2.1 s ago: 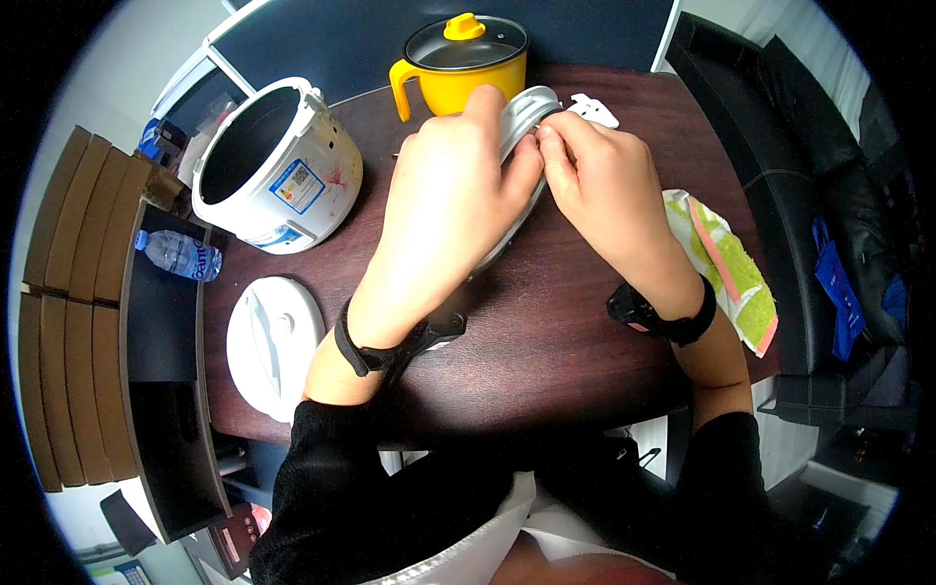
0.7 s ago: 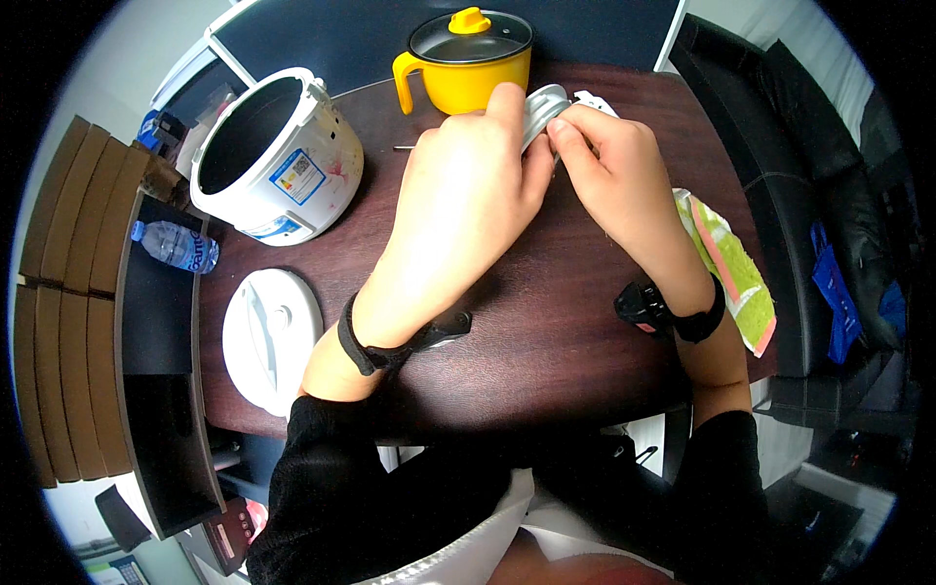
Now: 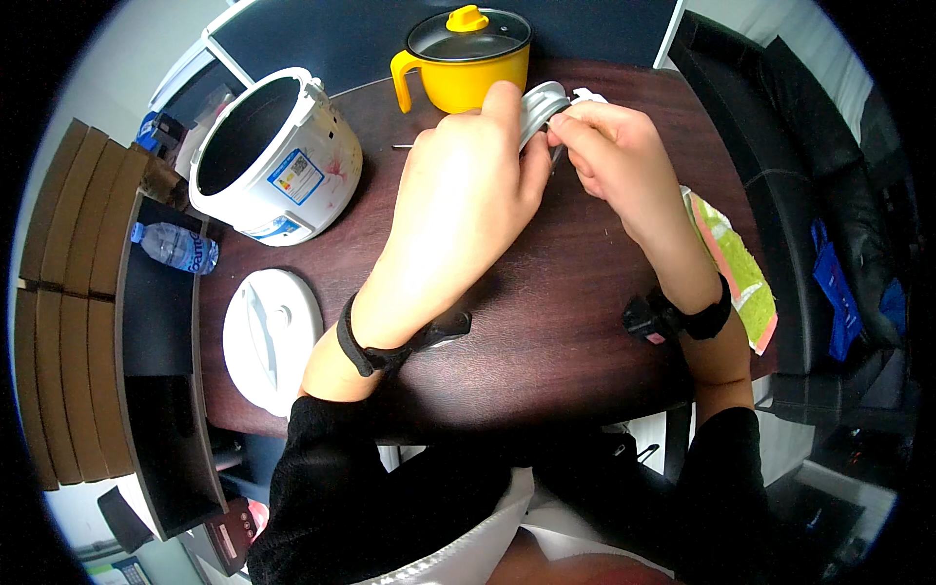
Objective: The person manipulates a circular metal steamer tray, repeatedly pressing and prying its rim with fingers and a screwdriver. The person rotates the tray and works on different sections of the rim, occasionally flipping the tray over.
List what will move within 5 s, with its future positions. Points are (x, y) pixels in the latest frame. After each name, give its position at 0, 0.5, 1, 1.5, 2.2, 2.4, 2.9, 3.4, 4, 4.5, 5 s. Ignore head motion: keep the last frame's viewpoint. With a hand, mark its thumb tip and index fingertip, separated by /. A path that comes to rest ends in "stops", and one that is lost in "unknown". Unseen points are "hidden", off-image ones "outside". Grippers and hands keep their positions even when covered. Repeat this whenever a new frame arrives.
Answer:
round metal steamer tray with white rim: (532, 132) (534, 138) (534, 142) (531, 153) (537, 137) (540, 132) (508, 169) (491, 168) (477, 165) (469, 169) (476, 155)
left hand: (537, 136)/(506, 128) (536, 136)/(505, 127) (535, 140)/(504, 128) (533, 141)/(503, 124) (536, 141)/(505, 125) (537, 149)/(509, 123) (504, 136)/(476, 98) (506, 127)/(456, 112) (485, 126)/(451, 84) (483, 127)/(471, 80) (471, 108)/(446, 78)
right hand: (552, 132)/(550, 134) (547, 128)/(546, 132) (544, 129)/(557, 134) (545, 132)/(567, 135) (547, 135)/(561, 131) (545, 131)/(553, 136) (571, 106)/(579, 87) (551, 128)/(536, 95) (531, 137)/(520, 100) (511, 144)/(511, 112) (565, 106)/(568, 99)

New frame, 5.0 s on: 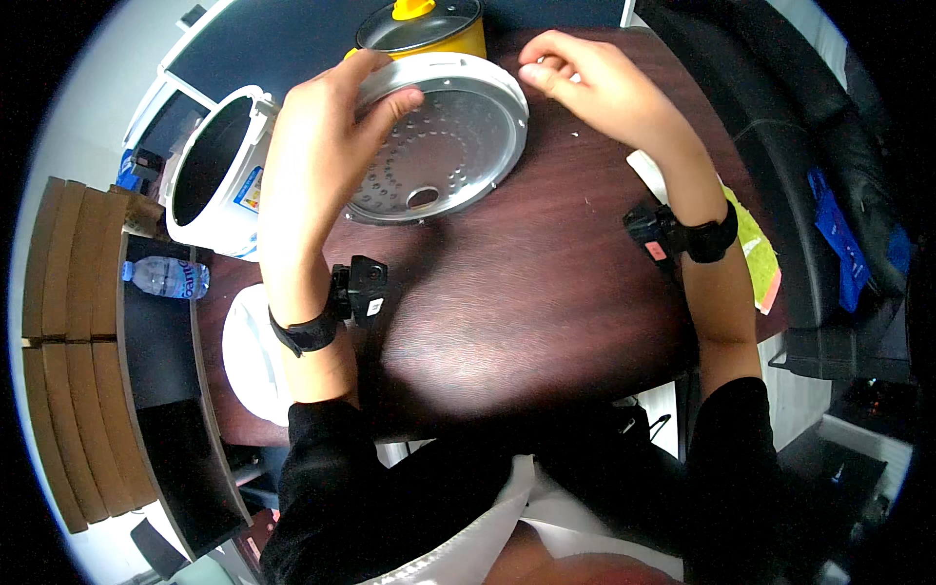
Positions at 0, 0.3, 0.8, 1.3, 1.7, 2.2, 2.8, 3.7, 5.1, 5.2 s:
round metal steamer tray with white rim: (434, 142) (425, 135) (421, 137) (440, 140) (471, 143) (471, 145) (471, 144) (487, 151) (494, 143) (493, 142)
left hand: (421, 95)/(392, 69) (414, 90)/(380, 77) (410, 88)/(375, 76) (433, 89)/(397, 73) (461, 96)/(423, 73) (467, 100)/(429, 80) (466, 99)/(429, 78) (490, 107)/(448, 91) stops
right hand: (523, 77)/(528, 70) (586, 115)/(590, 107) (580, 135)/(586, 131) (492, 99)/(495, 94) (484, 93)/(488, 85) (493, 87)/(493, 76) (495, 88)/(499, 80) (507, 90)/(521, 90) stops

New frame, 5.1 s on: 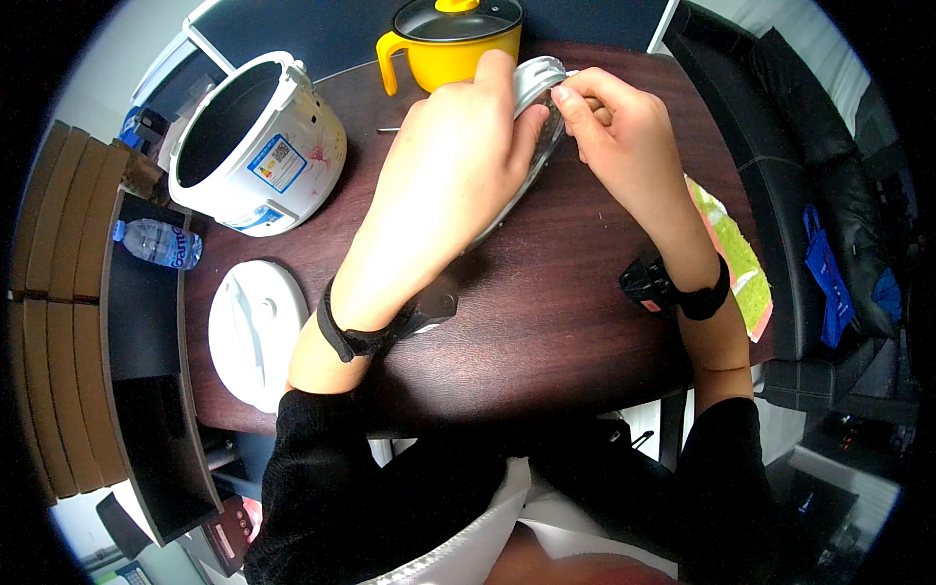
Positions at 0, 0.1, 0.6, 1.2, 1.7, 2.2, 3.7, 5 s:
round metal steamer tray with white rim: (529, 146) (529, 145) (539, 126) (545, 115) (541, 127) (543, 119) (531, 143) (542, 131)

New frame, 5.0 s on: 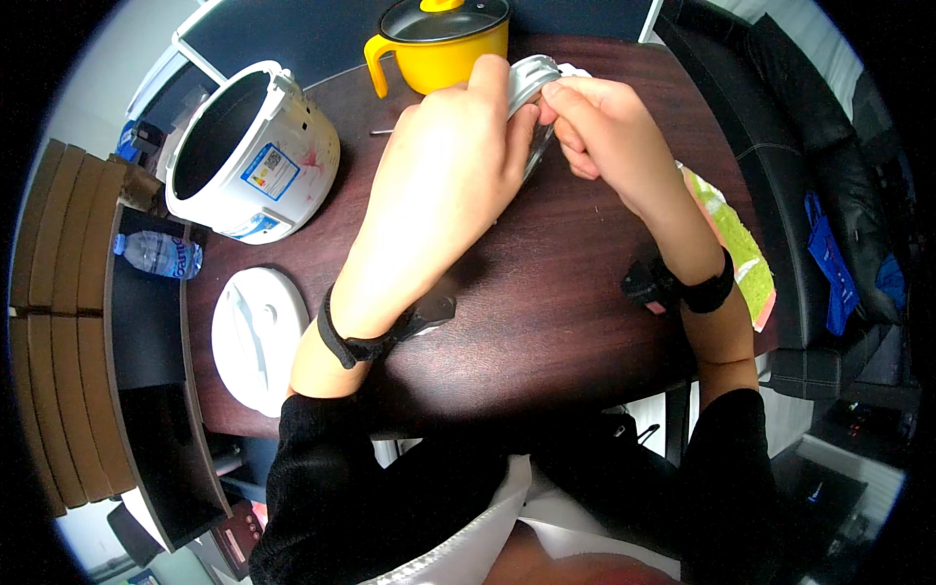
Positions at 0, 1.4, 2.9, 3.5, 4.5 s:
round metal steamer tray with white rim: (528, 126) (527, 130) (509, 157) (453, 136) (454, 234)
gray-handled screwdriver: (382, 133) (382, 133) hidden hidden (446, 126)
left hand: (531, 110)/(494, 99) (529, 113)/(496, 100) (526, 111)/(494, 88) (413, 103)/(401, 66) (400, 214)/(400, 205)
right hand: (543, 99)/(545, 111) (551, 94)/(547, 117) (531, 86)/(530, 104) (632, 51)/(641, 80) (486, 124)/(492, 97)

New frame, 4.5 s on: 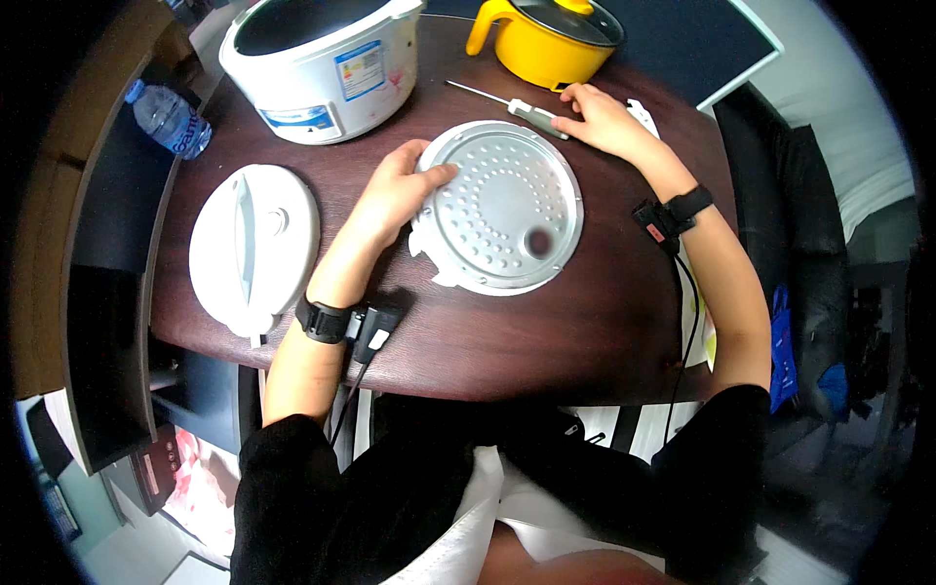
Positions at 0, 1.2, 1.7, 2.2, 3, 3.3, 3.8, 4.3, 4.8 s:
round metal steamer tray with white rim: (496, 208) (513, 174) (579, 194) (580, 143) (584, 137) (585, 140) (593, 137) (583, 143) (580, 145)
gray-handled screwdriver: (518, 107) (633, 175) (695, 232) (687, 188) (680, 186) (680, 188) (666, 228) (675, 199) (670, 206)
left hand: (455, 169)/(451, 160) (514, 122)/(500, 90) (597, 155)/(559, 128) (591, 114)/(558, 96) (588, 113)/(559, 96) (592, 115)/(562, 101) (594, 121)/(566, 105) (589, 118)/(561, 103) (589, 114)/(560, 100)
right hand: (553, 122)/(565, 100) (641, 206)/(660, 189) (682, 257)/(699, 247) (673, 220)/(676, 192) (669, 212)/(666, 187) (672, 214)/(667, 187) (672, 231)/(627, 227) (659, 226)/(652, 199) (655, 231)/(647, 200)

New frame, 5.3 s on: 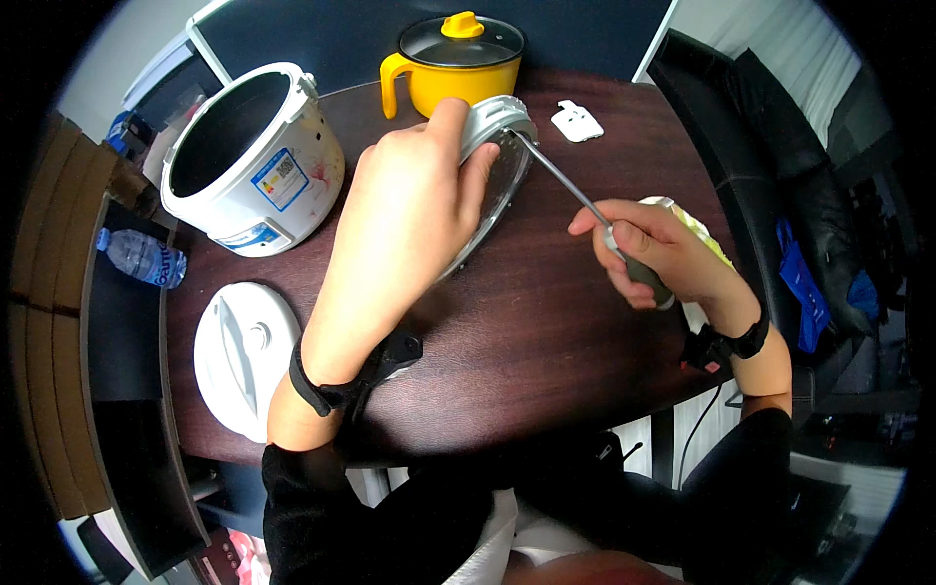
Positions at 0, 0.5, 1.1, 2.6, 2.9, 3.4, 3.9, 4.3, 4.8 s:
gray-handled screwdriver: (598, 216) (598, 176) (586, 201) (596, 185) (589, 216) (599, 190) (590, 217) (587, 171) (575, 160)
left hand: (489, 148)/(457, 143) (484, 145)/(452, 138) (481, 140)/(449, 133) (481, 140)/(449, 131) (483, 142)/(448, 133) (484, 143)/(452, 130) (481, 140)/(446, 131) (487, 143)/(457, 114) (479, 138)/(446, 129)
right hand: (610, 227)/(575, 231) (615, 213)/(606, 175) (592, 230)/(571, 213) (602, 219)/(591, 197) (606, 211)/(561, 227) (599, 224)/(595, 194) (607, 205)/(553, 225) (602, 195)/(608, 206) (583, 177)/(612, 209)

